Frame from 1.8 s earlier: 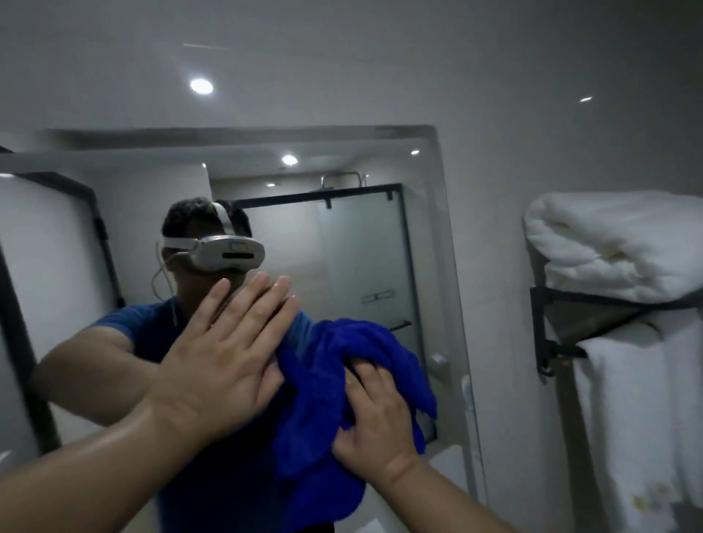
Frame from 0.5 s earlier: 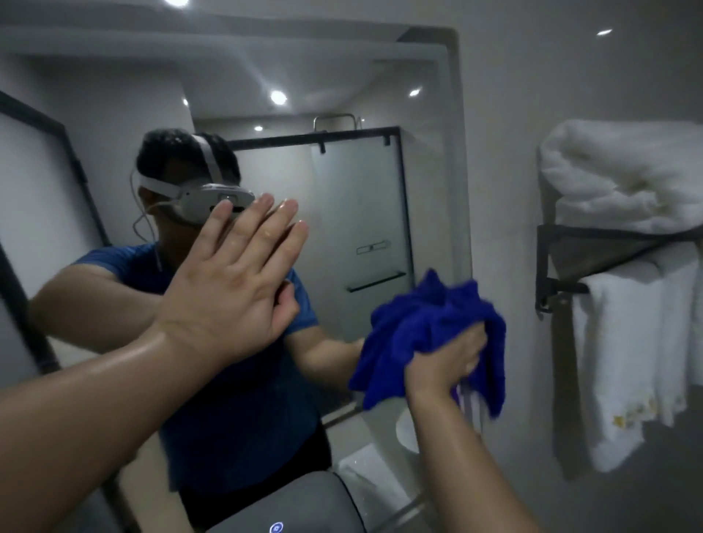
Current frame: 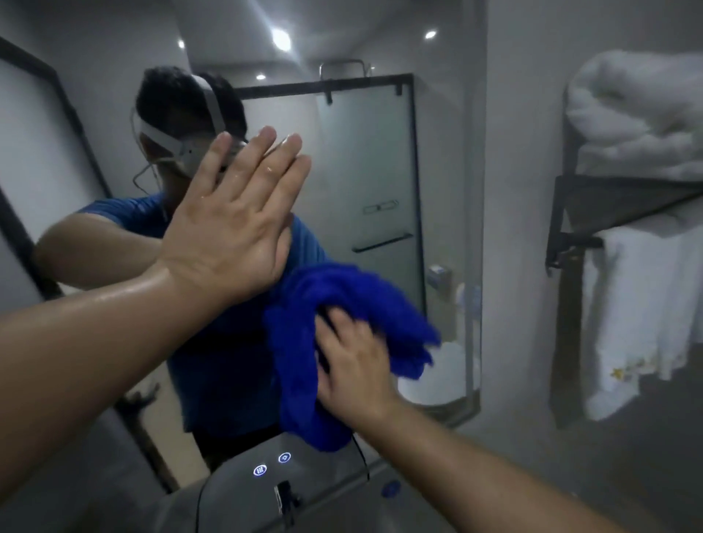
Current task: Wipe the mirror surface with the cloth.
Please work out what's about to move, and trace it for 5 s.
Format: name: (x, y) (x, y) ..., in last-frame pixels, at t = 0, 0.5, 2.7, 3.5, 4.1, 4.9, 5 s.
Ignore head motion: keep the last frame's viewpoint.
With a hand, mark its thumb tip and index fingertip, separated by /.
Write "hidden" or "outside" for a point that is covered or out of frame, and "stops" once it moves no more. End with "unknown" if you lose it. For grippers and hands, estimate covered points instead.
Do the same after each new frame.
blue cleaning cloth: (335, 330) (431, 396) (399, 168) outside (269, 20) (175, 157) (47, 156)
left hand: (286, 211)/(296, 145) (287, 216)/(297, 147) (103, 155)/(120, 68) (44, 31)/(76, 7) (387, 46)/outside (156, 201)/(187, 153) (60, 200)/(72, 142)
right hand: (308, 358)/(311, 314) (442, 387)/(452, 392) (379, 176)/(383, 104) outside outside/(281, 4) outside outside

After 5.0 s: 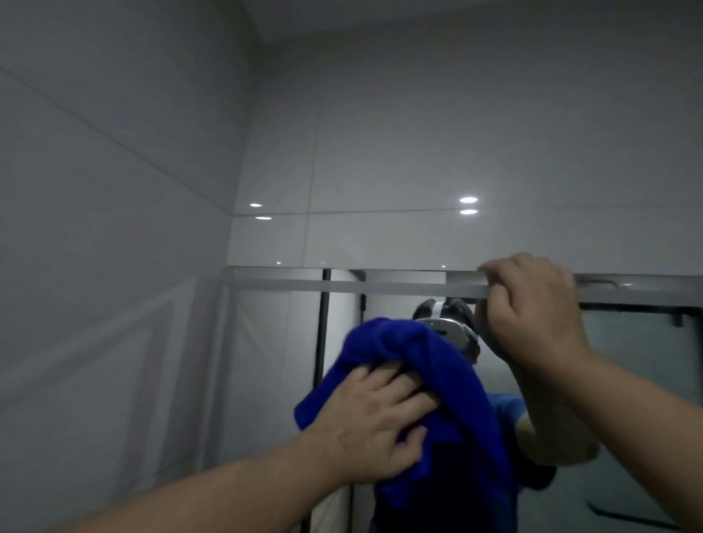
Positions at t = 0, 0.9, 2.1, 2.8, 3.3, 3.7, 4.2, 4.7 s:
blue cleaning cloth: (423, 396) (459, 525) outside (445, 480) outside (296, 481) (448, 445) (423, 467)
left hand: (422, 427)/(437, 389) outside/(415, 497) outside (488, 441)/(485, 427) outside (325, 459)/(321, 432) (505, 454)/(483, 379) (458, 465)/(460, 396)
right hand: (495, 282)/(481, 271) (491, 279)/(488, 286) (494, 280)/(488, 275) (493, 285)/(487, 277) (499, 282)/(488, 275) (498, 282)/(489, 276) (498, 282)/(499, 283) (494, 292)/(489, 278)

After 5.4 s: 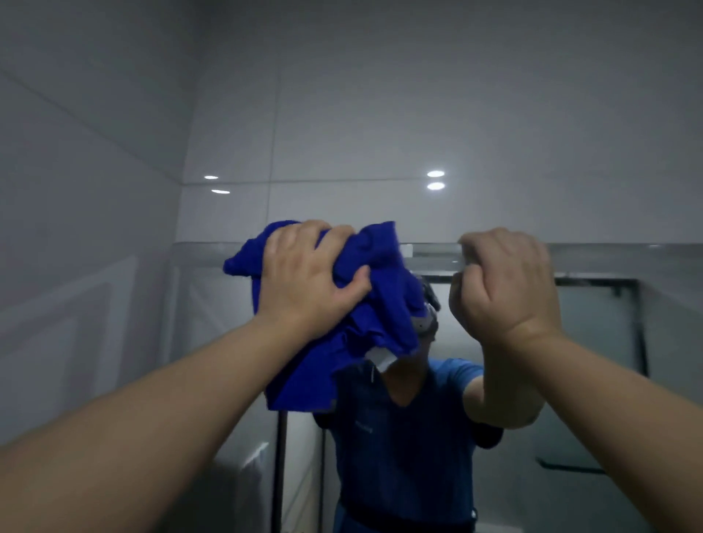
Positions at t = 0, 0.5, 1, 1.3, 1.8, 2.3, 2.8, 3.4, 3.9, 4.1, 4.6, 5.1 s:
blue cleaning cloth: (335, 308) (286, 294) (326, 299) (221, 281) (264, 287) (559, 295) outside (647, 330) (584, 348) (649, 325) outside outside
left hand: (364, 267)/(346, 234) (302, 237)/(281, 244) (348, 245)/(332, 236) (239, 231)/(221, 241) (269, 240)/(261, 244) (611, 218)/(553, 241) outside (666, 326)/(657, 280) (529, 374)/(545, 355) (526, 412)/(539, 355) (533, 423)/(537, 362) (533, 423)/(540, 360)
right hand: (472, 267)/(466, 254) (469, 270)/(465, 255) (473, 267)/(470, 243) (472, 267)/(469, 258) (468, 282)/(467, 256) outside outside outside/(682, 272) (583, 301)/(617, 248) outside outside outside

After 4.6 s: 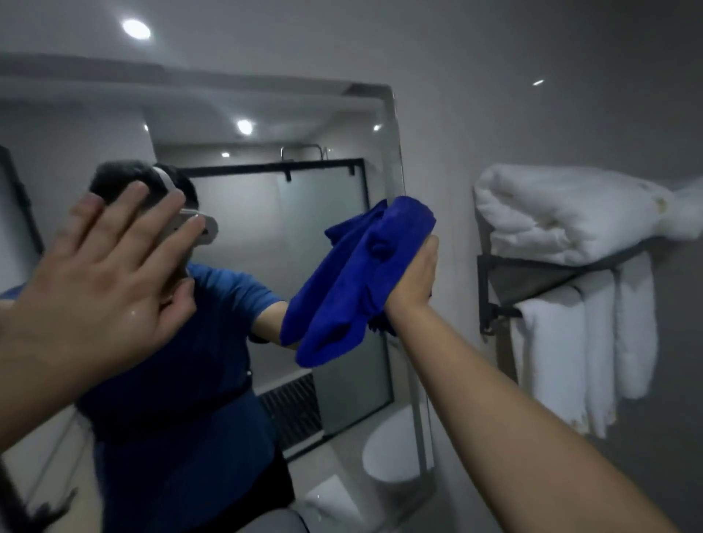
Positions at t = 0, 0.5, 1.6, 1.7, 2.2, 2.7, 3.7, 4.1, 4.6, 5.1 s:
blue cleaning cloth: (360, 280) (404, 450) (408, 452) (415, 468) (393, 243) (420, 446) (389, 146) (394, 200) (410, 363) (399, 213)
right hand: (402, 245)/(401, 246) (422, 421)/(420, 433) (436, 408)/(428, 412) (442, 433)/(431, 446) (393, 179)/(406, 195) (432, 407)/(424, 417) (381, 59)/(387, 93) (398, 124)/(400, 143) (421, 312)/(410, 325) (384, 197)/(387, 207)

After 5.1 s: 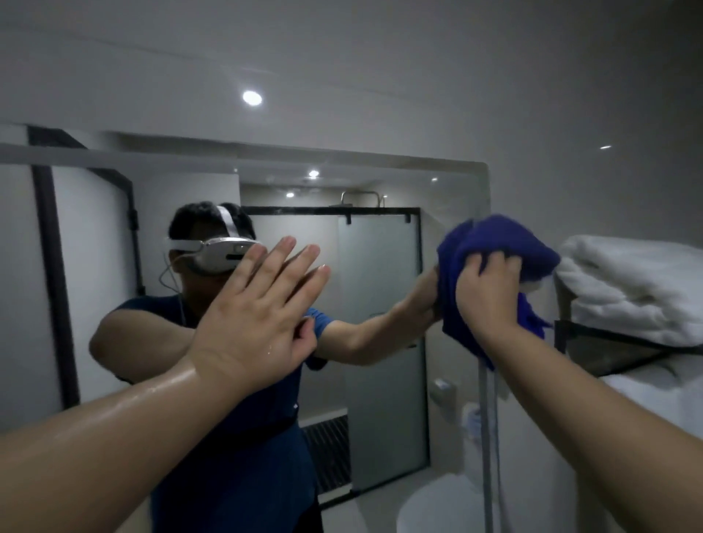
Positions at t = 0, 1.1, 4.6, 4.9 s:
blue cleaning cloth: (489, 275) (177, 326) hidden (65, 405)
left hand: (308, 319)/(319, 264) (290, 282)/(215, 255) unknown
right hand: (476, 259)/(475, 267) (295, 289)/(251, 287) unknown

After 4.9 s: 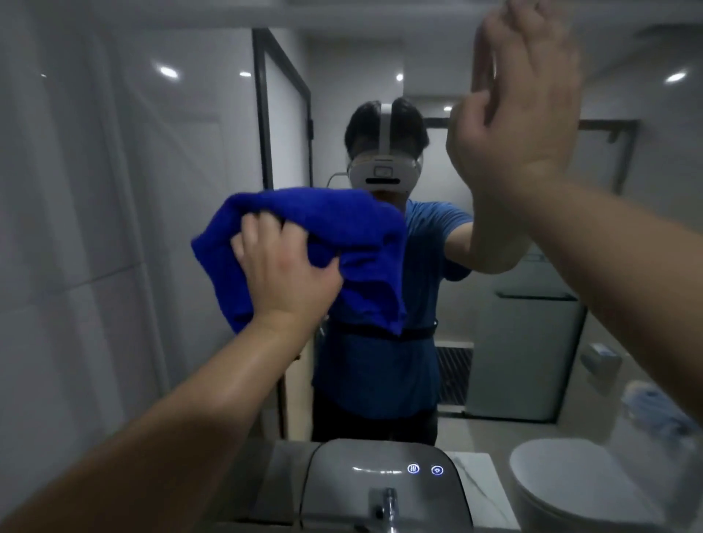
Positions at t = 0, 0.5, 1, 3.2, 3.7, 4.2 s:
blue cleaning cloth: (308, 253) (325, 336) (248, 456) (677, 466) (521, 313) (437, 397)
left hand: (336, 245)/(309, 228) (347, 350)/(333, 319) (257, 472)/(245, 445) unknown
right hand: (480, 93)/(495, 21) (351, 245)/(352, 232) (358, 264)/(356, 258) (695, 480)/(699, 471) (498, 314)/(498, 274) (432, 431)/(405, 400)

